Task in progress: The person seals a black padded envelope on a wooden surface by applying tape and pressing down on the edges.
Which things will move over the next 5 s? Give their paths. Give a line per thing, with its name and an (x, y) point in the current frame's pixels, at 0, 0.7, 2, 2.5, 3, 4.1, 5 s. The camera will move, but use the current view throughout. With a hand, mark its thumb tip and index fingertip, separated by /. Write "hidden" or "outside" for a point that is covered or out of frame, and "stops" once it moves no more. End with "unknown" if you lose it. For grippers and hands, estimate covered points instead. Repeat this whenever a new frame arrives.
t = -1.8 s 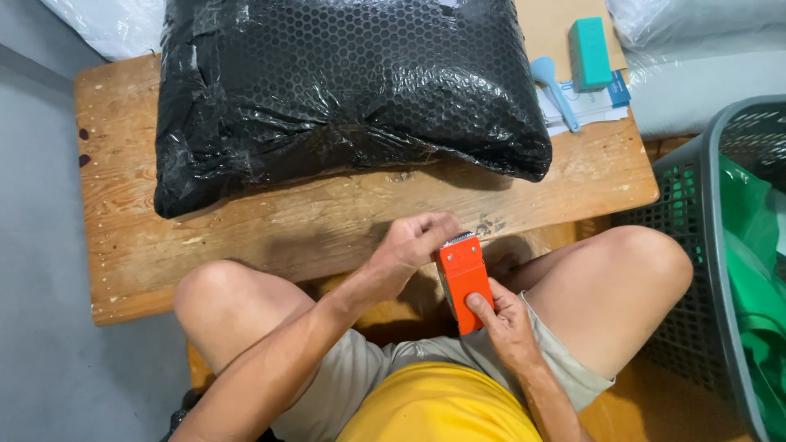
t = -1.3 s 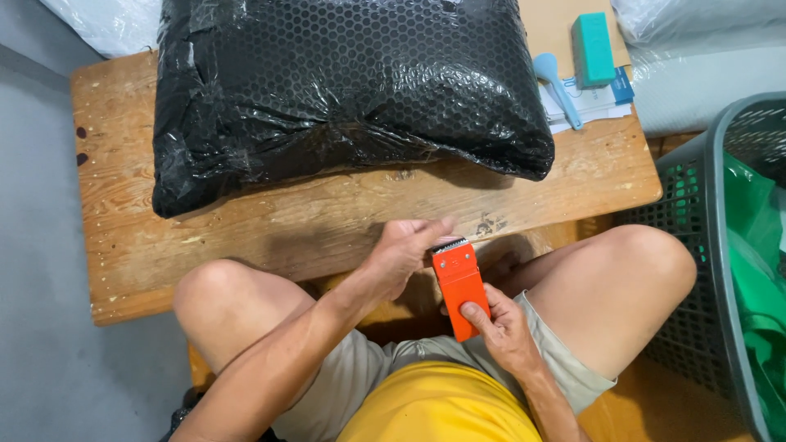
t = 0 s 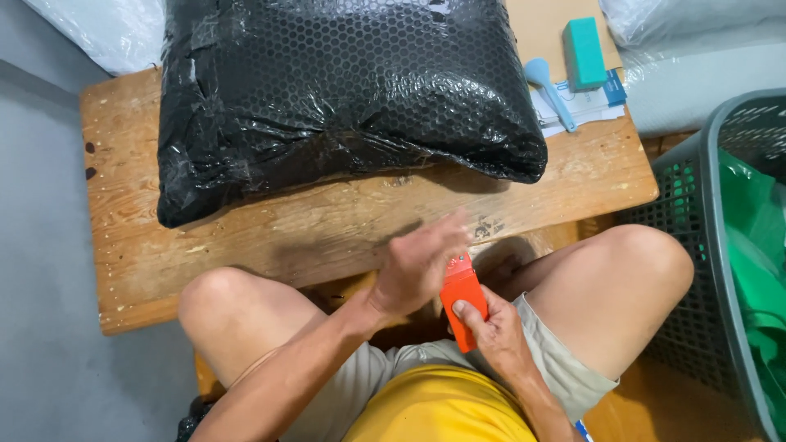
black padded envelope: (344, 81) (344, 81) (344, 81) (346, 85) (332, 80) (328, 84) (327, 86)
red tape dispenser: (463, 301) (371, 215) (408, 227) stops
left hand: (456, 245)/(470, 234) (376, 225)/(400, 158) (527, 193)/(527, 182) (522, 150)/(512, 140) (517, 138)/(503, 137) (514, 137)/(497, 138) (525, 125)/(523, 118)
right hand: (458, 302)/(456, 311) (392, 244)/(389, 233) (597, 241)/(624, 235) (566, 204)/(570, 202) (520, 162)/(524, 161) (509, 153)/(580, 104) (516, 145)/(535, 122)

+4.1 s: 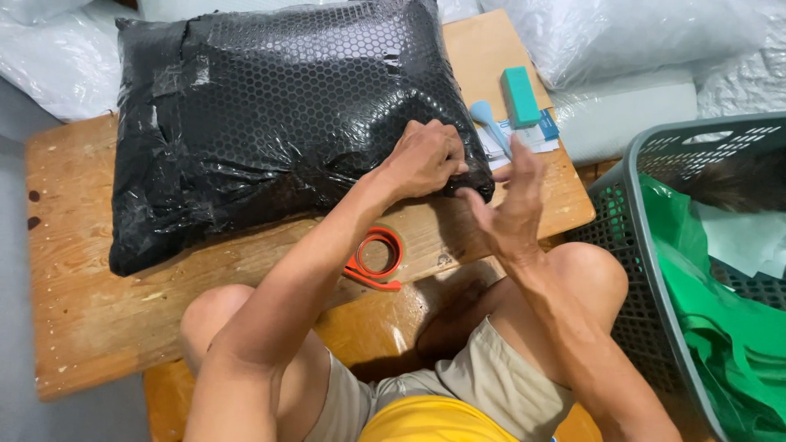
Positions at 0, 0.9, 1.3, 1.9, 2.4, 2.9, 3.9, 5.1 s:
left hand: (465, 168)/(451, 170) (474, 158)/(472, 152) (469, 169)/(471, 155) (470, 155)/(468, 153) (470, 146)/(463, 150) (461, 165)/(462, 167) (463, 176)/(464, 164) (399, 181)/(389, 174)
right hand: (462, 183)/(517, 139) (468, 175)/(482, 155) (467, 172)/(480, 154) (481, 163)/(482, 158) (476, 159)/(482, 166) (464, 178)/(477, 161) (470, 180)/(476, 174) (359, 305)/(360, 266)

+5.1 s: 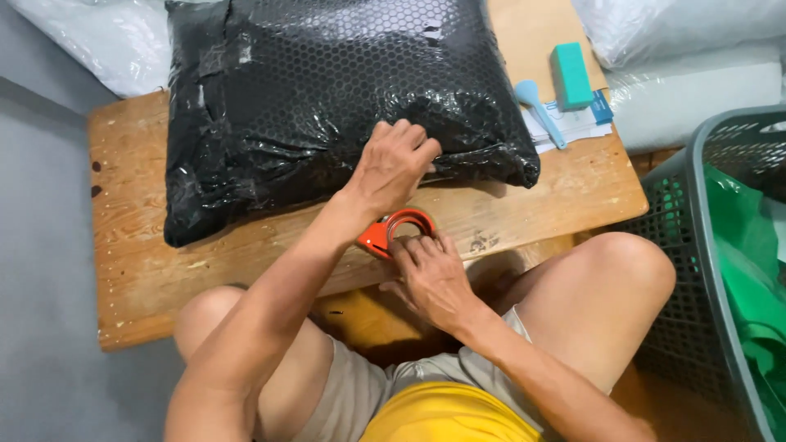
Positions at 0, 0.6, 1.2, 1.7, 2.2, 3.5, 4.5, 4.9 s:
red tape dispenser: (397, 235) (435, 268) (441, 305) (429, 310) (425, 318) (397, 257) (389, 246) (389, 246)
left hand: (436, 165)/(426, 157) (373, 162)/(377, 181) (398, 244)/(411, 249) (404, 253)/(400, 233) (378, 235)/(370, 217) (402, 278)/(404, 258) (347, 247)/(371, 191) (391, 196)/(380, 173)
right hand: (388, 288)/(391, 250) (439, 279)/(435, 273) (450, 325)/(443, 311) (434, 323)/(431, 321) (424, 331)/(436, 335) (404, 274)/(425, 279) (415, 222)/(410, 222) (546, 201)/(557, 201)

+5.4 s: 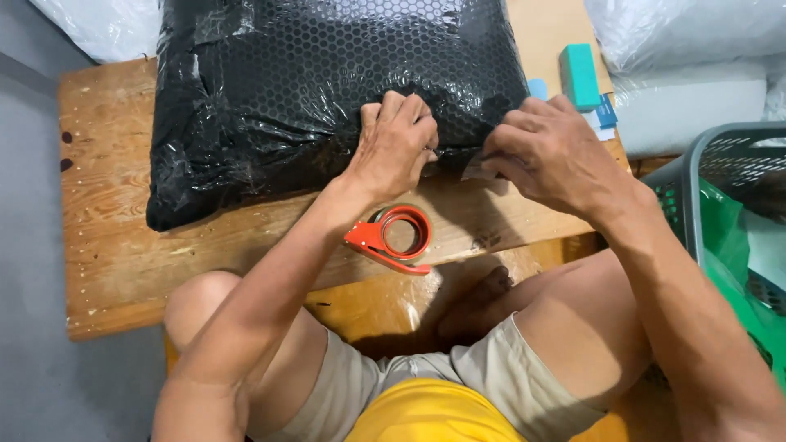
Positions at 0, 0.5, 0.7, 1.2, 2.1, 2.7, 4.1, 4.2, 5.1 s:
left hand: (429, 157)/(429, 144) (428, 146)/(427, 141) (433, 150)/(428, 143) (440, 153)/(424, 140) (443, 142)/(425, 131) (433, 114)/(418, 116) (456, 155)/(429, 120) (444, 154)/(429, 120) (440, 150)/(444, 127)
right hand: (485, 162)/(495, 156) (455, 146)/(469, 143) (450, 142)/(467, 143) (452, 141)/(453, 128) (455, 127)/(516, 63) (444, 123)/(502, 69) (452, 176)/(499, 67) (450, 164)/(502, 68) (479, 126)/(498, 72)

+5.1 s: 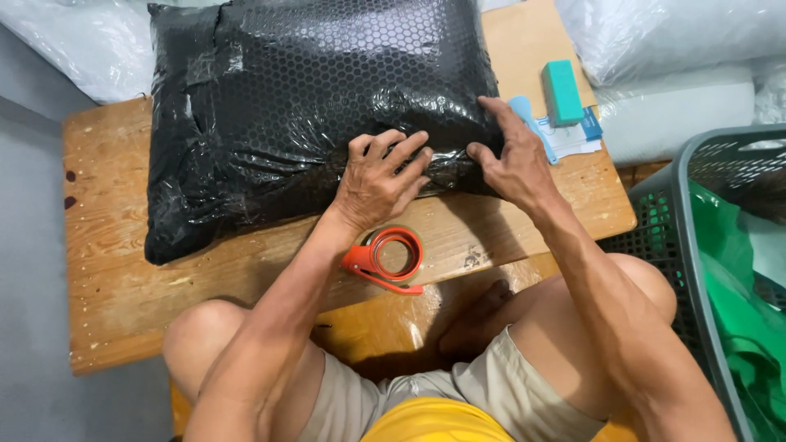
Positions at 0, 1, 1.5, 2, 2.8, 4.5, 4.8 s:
black padded envelope: (319, 117) (319, 110) (317, 108) (319, 117) (319, 115) (277, 22) (293, 68)
left hand: (428, 176)/(430, 154) (425, 176)/(423, 158) (428, 168)/(421, 155) (425, 169)/(434, 152) (407, 170)/(404, 151) outside outside/(66, 46)
right hand: (466, 150)/(480, 99) (430, 178)/(481, 96) (440, 181)/(482, 94) (447, 169)/(456, 140) (446, 171)/(478, 143) (570, 3)/outside (518, 35)/outside

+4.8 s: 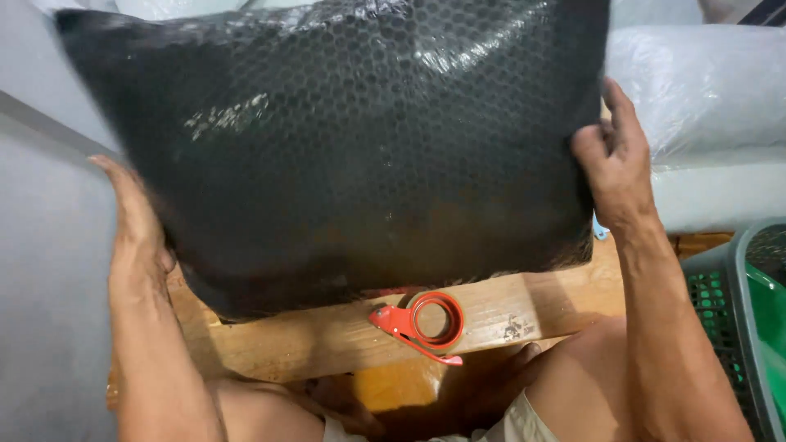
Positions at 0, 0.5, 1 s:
black padded envelope: (362, 147) (380, 177) (376, 168)
left hand: (80, 157)/(163, 117) (300, 140)/(265, 88) (353, 131)/(325, 88)
right hand: (582, 132)/(600, 81) (446, 128)/(470, 76) (384, 121)/(405, 72)

